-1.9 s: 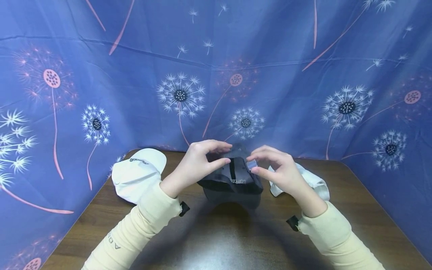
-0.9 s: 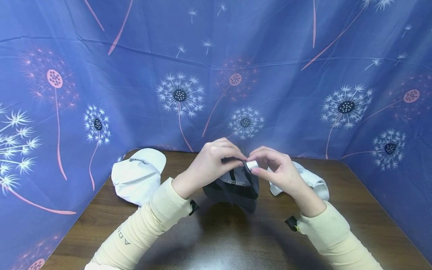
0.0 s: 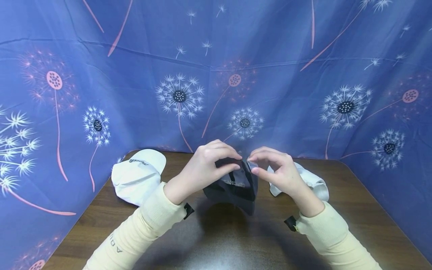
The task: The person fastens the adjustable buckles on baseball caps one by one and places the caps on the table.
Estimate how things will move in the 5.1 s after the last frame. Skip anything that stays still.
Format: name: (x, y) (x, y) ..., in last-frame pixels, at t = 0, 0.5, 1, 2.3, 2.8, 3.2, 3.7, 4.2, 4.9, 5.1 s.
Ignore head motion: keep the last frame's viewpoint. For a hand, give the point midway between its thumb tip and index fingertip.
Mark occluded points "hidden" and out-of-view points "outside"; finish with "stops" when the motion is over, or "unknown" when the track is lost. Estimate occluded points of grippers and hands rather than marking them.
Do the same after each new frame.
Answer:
left hand: (244, 164) (230, 176) (228, 193) (238, 197) (235, 197) (232, 193) (230, 180) (231, 165) (230, 156) (231, 157)
right hand: (255, 167) (257, 164) (258, 161) (257, 161) (257, 161) (257, 161) (255, 160) (252, 161) (247, 164) (246, 164)

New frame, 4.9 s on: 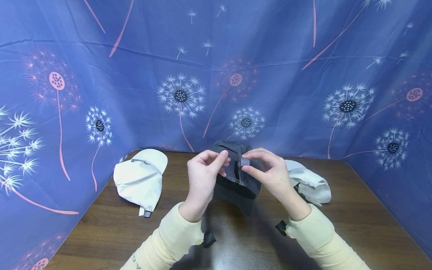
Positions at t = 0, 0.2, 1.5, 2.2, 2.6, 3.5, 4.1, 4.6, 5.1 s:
left hand: (231, 155) (231, 156) (233, 159) (238, 161) (242, 163) (237, 158) (237, 158) (237, 159) (241, 162)

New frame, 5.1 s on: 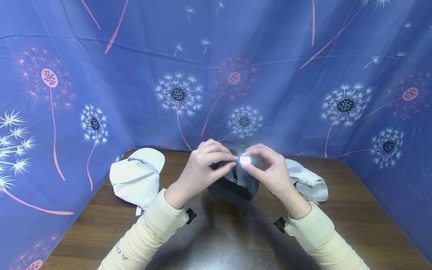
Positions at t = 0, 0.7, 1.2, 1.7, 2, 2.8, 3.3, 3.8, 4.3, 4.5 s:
right hand: (248, 162) (247, 159) (252, 160) (252, 158) (251, 158) (256, 160) (258, 161) (258, 167) (238, 183) (232, 182)

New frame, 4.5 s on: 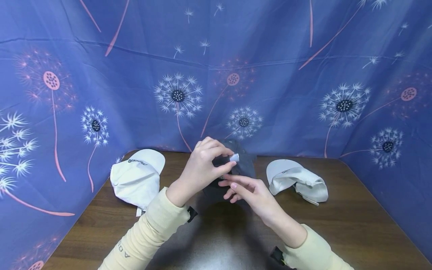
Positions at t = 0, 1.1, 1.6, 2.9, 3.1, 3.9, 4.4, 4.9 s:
dark gray baseball cap: (234, 171) (229, 180) (231, 183) (229, 176) (228, 175) (227, 173) stops
left hand: (238, 160) (236, 154) (236, 153) (230, 158) (225, 160) (221, 162) (208, 159) (204, 159)
right hand: (231, 182) (241, 161) (240, 158) (245, 157) (246, 157) (249, 159) (253, 160) (259, 162)

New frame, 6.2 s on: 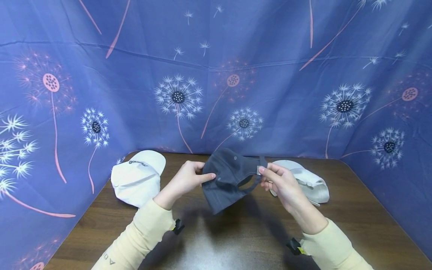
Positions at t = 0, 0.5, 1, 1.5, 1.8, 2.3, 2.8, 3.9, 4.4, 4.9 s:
dark gray baseball cap: (230, 178) (228, 176) (222, 174) (216, 168) (216, 165) (226, 172) (232, 178) (249, 179) stops
left hand: (219, 176) (219, 175) (216, 170) (202, 164) (201, 160) (219, 163) (230, 161) (241, 168) (243, 171) (244, 175)
right hand: (264, 172) (265, 173) (265, 175) (271, 170) (270, 156) (253, 157) (252, 169) (266, 166) (269, 169) (269, 173)

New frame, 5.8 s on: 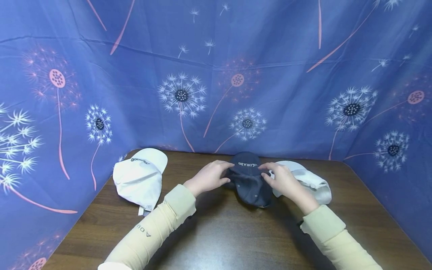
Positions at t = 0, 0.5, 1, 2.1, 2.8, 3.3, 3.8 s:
white baseball cap with dark lettering: (139, 178) (139, 178) (139, 178) (139, 178) (139, 178) (149, 179) (156, 176)
left hand: (236, 173) (214, 171) (187, 168) (124, 177) (124, 176) (124, 173) (130, 166)
right hand: (264, 172) (253, 173) (232, 180) (199, 187) (191, 187) (189, 189) (187, 188)

